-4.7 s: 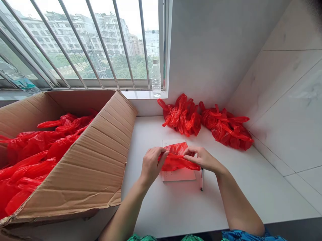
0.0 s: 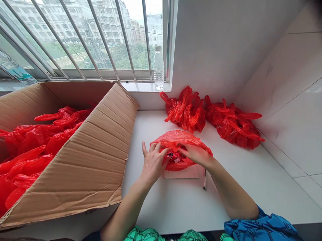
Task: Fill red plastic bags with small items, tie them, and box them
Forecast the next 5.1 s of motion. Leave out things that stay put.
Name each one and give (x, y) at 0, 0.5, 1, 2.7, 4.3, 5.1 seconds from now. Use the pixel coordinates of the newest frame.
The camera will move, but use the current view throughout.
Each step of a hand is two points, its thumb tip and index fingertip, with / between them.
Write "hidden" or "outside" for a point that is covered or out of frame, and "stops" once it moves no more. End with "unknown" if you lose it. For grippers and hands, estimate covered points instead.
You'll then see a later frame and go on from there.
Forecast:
left hand: (166, 158)/(170, 151) (172, 164)/(173, 153) (175, 156)/(171, 152) (163, 155)/(159, 155) (163, 153)/(164, 148) (165, 148)/(166, 147)

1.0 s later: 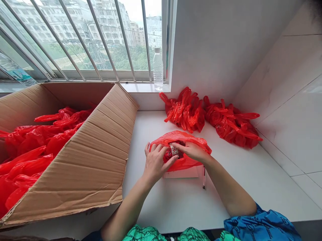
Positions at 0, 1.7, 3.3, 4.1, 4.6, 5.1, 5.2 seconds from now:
small dark red snack packet: hidden hidden hidden (170, 145) (166, 145) (172, 147) (177, 147)
left hand: (174, 156)/(171, 152) (163, 155)/(159, 155) (162, 153)/(164, 148) (164, 148)/(166, 147) (162, 146)/(163, 148) (163, 147)/(165, 149) (164, 148)/(165, 146)

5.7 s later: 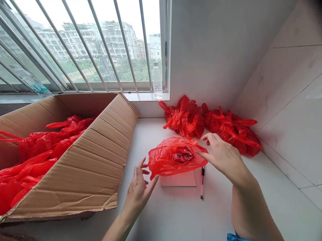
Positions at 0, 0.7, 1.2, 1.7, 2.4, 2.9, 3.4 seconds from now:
red plastic bag with packets: (176, 157) (172, 158) (174, 157) (175, 157) (174, 158) (170, 155) (173, 159)
left hand: (157, 175)/(149, 159) (135, 108)/(140, 117) (172, 134)/(183, 145) (174, 146)/(171, 141) (170, 144)/(169, 136) (156, 139)/(155, 139) (152, 147)/(150, 140)
right hand: (198, 148)/(205, 144) (207, 119)/(203, 116) (168, 152)/(171, 132) (181, 130)/(172, 136) (180, 145)/(174, 146) (192, 146)/(190, 148) (195, 157)/(192, 142)

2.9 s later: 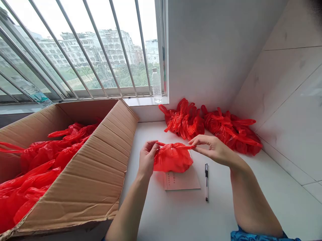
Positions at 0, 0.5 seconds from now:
left hand: (158, 143)/(157, 143) (155, 152)/(152, 145)
right hand: (194, 149)/(192, 151) (197, 160)/(194, 145)

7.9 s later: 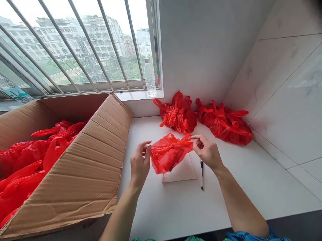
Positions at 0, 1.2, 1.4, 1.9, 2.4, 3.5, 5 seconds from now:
red plastic bag with packets: (170, 153) (172, 150) (179, 156) (177, 160) (178, 158) (175, 157) (172, 158)
left hand: (151, 147)/(152, 143) (159, 152)/(152, 140) (168, 158)/(169, 148) (160, 171)/(160, 180) (174, 169)/(172, 167) (165, 166)/(166, 157) (157, 168)/(159, 168)
right hand: (193, 144)/(189, 141) (194, 145)/(194, 139) (192, 145)/(193, 141) (185, 163)/(182, 167) (183, 168)/(185, 166) (177, 158)/(175, 160) (175, 154)/(175, 158)

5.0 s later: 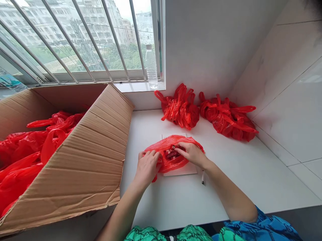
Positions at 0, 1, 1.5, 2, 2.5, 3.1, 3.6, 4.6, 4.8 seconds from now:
red plastic bag with packets: (173, 153) (174, 153) (176, 151) (176, 150) (176, 153) (175, 153) (174, 154) (180, 157) (179, 154)
left hand: (158, 162)/(160, 162) (167, 154)/(165, 159) (168, 156)/(170, 153) (174, 161)/(177, 158) (167, 150)/(168, 145) (161, 163)/(164, 156) (159, 184)/(156, 184) (180, 131)/(179, 120) (177, 139)/(171, 120)
right hand: (176, 148)/(175, 152) (174, 154)/(172, 154) (185, 151)/(179, 149) (183, 150)/(182, 149) (173, 156)/(171, 155) (181, 151)/(180, 152) (203, 148)/(209, 148) (178, 139)/(174, 117) (179, 127)/(169, 125)

